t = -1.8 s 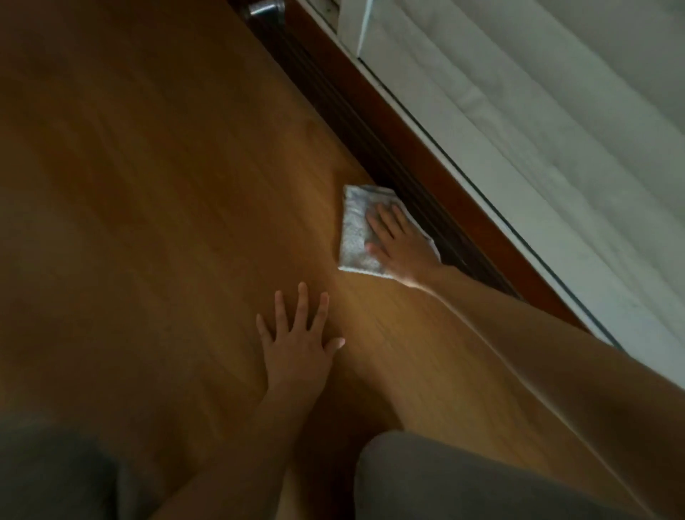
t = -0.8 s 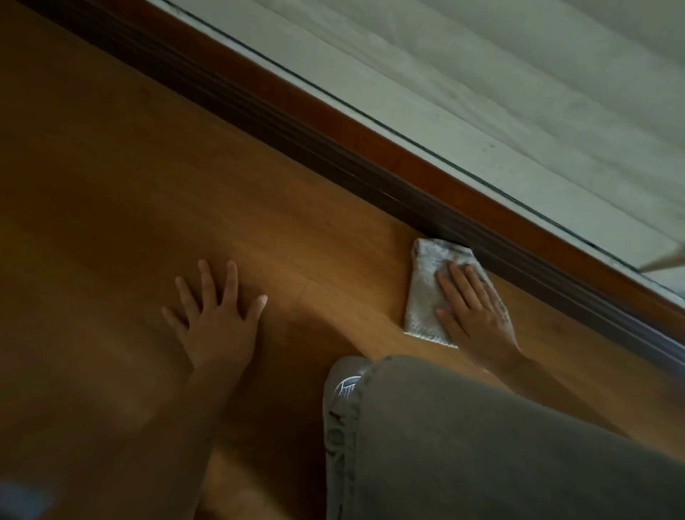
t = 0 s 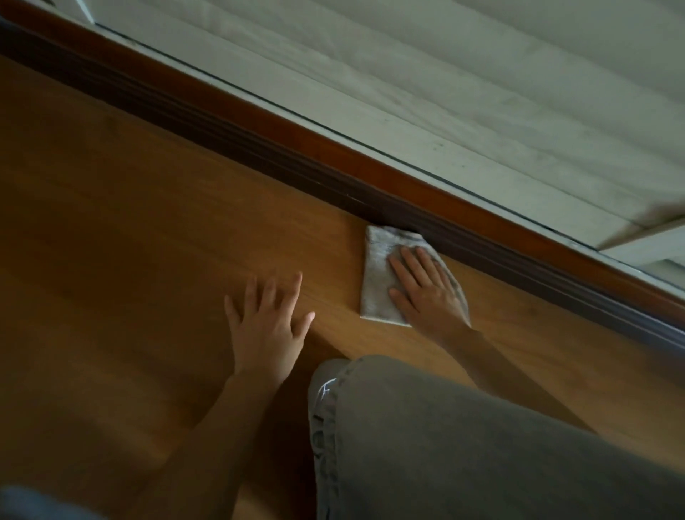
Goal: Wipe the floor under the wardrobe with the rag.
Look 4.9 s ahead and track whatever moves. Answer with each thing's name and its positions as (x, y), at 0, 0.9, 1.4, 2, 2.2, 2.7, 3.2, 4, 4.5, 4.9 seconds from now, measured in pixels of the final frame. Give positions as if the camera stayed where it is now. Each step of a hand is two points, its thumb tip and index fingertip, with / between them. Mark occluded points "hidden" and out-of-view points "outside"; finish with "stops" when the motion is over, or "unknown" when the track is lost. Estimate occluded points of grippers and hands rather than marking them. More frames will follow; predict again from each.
folded gray rag: (407, 277) (469, 310) (458, 300) (448, 299) (424, 285) (412, 276) (360, 257) (219, 190) (227, 194) (190, 181)
left hand: (311, 315)/(295, 277) (328, 311)/(311, 269) (329, 310)/(312, 268) (329, 308)/(312, 267) (329, 308)/(312, 267) (324, 303)/(308, 264) (236, 282)/(209, 251) (210, 286)/(188, 265) (207, 288)/(186, 267) (131, 257)/(96, 233)
right hand: (391, 287)/(396, 254) (458, 318)/(456, 284) (448, 307)/(447, 275) (437, 306)/(438, 274) (413, 291)/(412, 260) (401, 284)/(399, 255) (346, 264)/(346, 237) (207, 197)/(206, 170) (216, 202)/(214, 174) (185, 197)/(176, 164)

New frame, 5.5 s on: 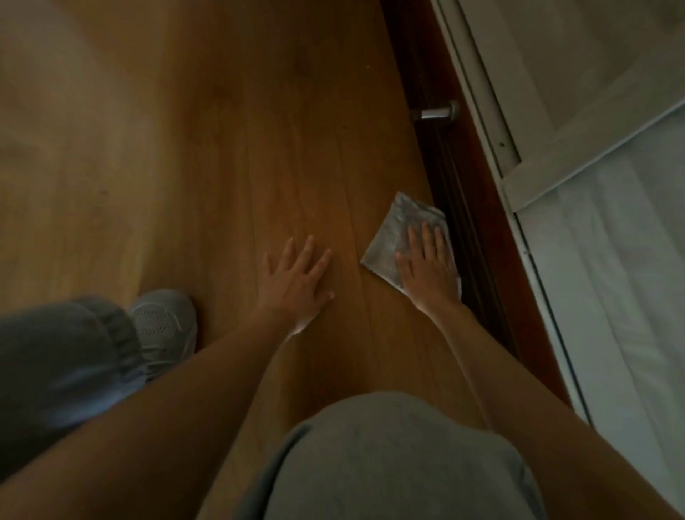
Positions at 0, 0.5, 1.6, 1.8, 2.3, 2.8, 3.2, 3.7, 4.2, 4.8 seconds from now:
folded gray rag: (413, 247) (402, 206) (403, 210) (412, 247) (418, 277) (430, 315) (417, 263) (437, 361) (448, 395) (455, 431)
left hand: (335, 289)/(329, 245) (331, 286)/(325, 244) (333, 285)/(327, 245) (332, 285)/(325, 245) (333, 286)/(327, 245) (334, 288)/(329, 246) (332, 289)/(328, 247) (332, 290)/(328, 250) (330, 290)/(325, 251) (366, 432)/(382, 392)
right hand: (401, 252)/(417, 227) (394, 203)/(410, 189) (395, 213)/(414, 195) (399, 255)/(418, 234) (406, 285)/(426, 262) (416, 319)/(438, 291) (408, 267)/(425, 243) (425, 357)/(449, 339) (434, 395)/(457, 374) (438, 433)/(467, 410)

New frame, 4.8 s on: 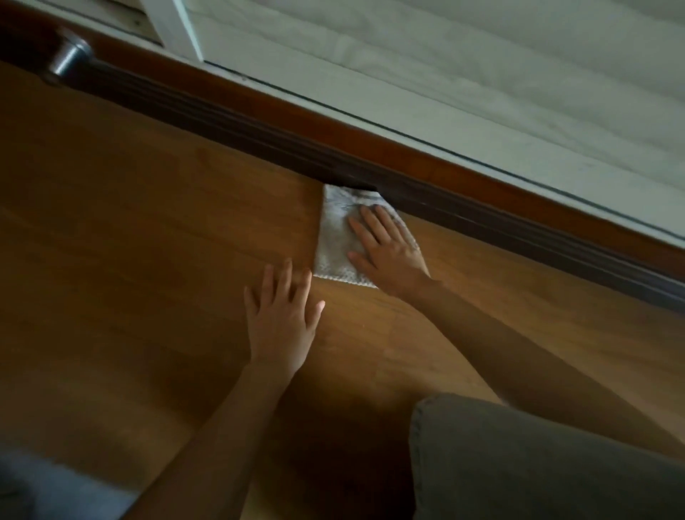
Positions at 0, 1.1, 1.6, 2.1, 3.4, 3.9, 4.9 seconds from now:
folded gray rag: (362, 236) (229, 185) (221, 180) (200, 170) (44, 118) outside (78, 130)
left hand: (321, 306)/(305, 276) (127, 247)/(114, 213) (86, 265)/(63, 221) (89, 259)/(66, 217) outside outside outside
right hand: (352, 250)/(357, 217) (219, 195)/(211, 160) (213, 199)/(200, 159) (186, 180)/(213, 173) (27, 127)/(39, 101) outside (54, 134)/(82, 114)

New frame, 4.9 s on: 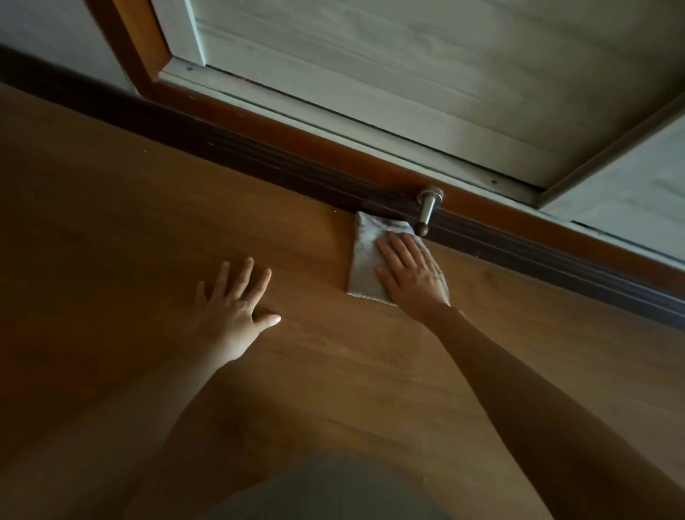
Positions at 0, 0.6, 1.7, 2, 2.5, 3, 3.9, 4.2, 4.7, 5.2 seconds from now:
folded gray rag: (392, 259) (421, 272) (442, 279) (438, 277) (516, 304) (531, 310) (487, 295) (378, 257) (374, 254) (378, 258)
left hand: (280, 312)/(266, 266) (279, 312)/(267, 266) (281, 310)/(266, 264) (362, 343)/(352, 295) (386, 367)/(379, 318) (389, 371)/(374, 321) (388, 369)/(374, 320) (383, 370)/(369, 329) (382, 369)/(370, 328) (312, 348)/(292, 313)
right hand: (380, 267)/(380, 241) (409, 278)/(412, 254) (435, 288)/(436, 260) (428, 287)/(431, 265) (510, 309)/(514, 286) (529, 317)/(534, 296) (485, 300)/(479, 273) (380, 262)/(375, 235) (374, 260)/(369, 234) (372, 266)/(373, 237)

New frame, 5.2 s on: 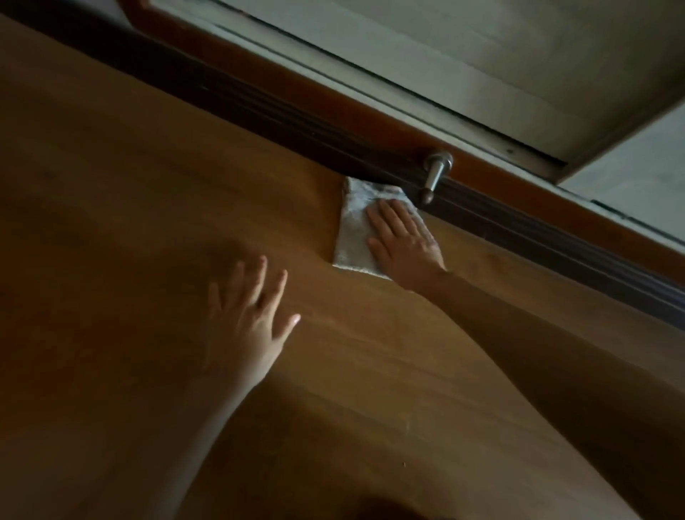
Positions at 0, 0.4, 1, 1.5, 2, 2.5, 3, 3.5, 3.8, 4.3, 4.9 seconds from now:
folded gray rag: (378, 229) (304, 201) (288, 199) (246, 166) (228, 159) (235, 162) (264, 174) (177, 134) (225, 156) (147, 119) (112, 104)
left hand: (297, 316)/(280, 279) (210, 288)/(181, 247) (212, 289)/(186, 246) (210, 288)/(185, 242) (210, 288)/(183, 240) (207, 286)/(183, 239) (135, 252)/(100, 209) (70, 231)/(27, 189) (76, 235)/(27, 188) (63, 227)/(31, 193) (74, 238)/(49, 212)
right hand: (370, 237)/(374, 207) (299, 213)/(303, 199) (269, 200)/(272, 175) (241, 175)/(240, 159) (263, 188)/(234, 156) (231, 175)/(228, 148) (258, 180)/(252, 164) (163, 140)/(170, 125) (222, 167)/(223, 152) (143, 131)/(145, 117) (119, 121)/(106, 99)

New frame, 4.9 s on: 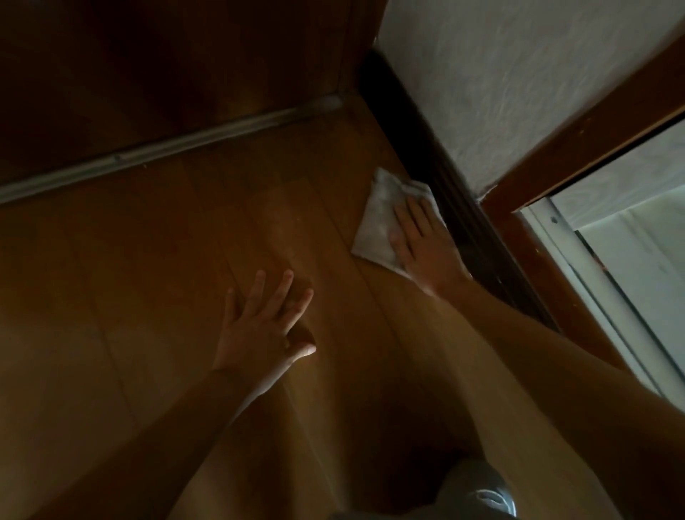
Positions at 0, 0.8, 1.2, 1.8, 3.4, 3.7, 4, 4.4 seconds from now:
folded gray rag: (401, 225) (416, 259) (354, 152) (354, 145) hidden (379, 190) (392, 216) (399, 220)
left hand: (316, 346)/(305, 294) (316, 331)/(303, 269) (306, 298)/(287, 237) stops
right hand: (398, 243)/(397, 215) (411, 277)/(408, 249) (351, 166)/(348, 145) (359, 174)/(359, 159) unknown

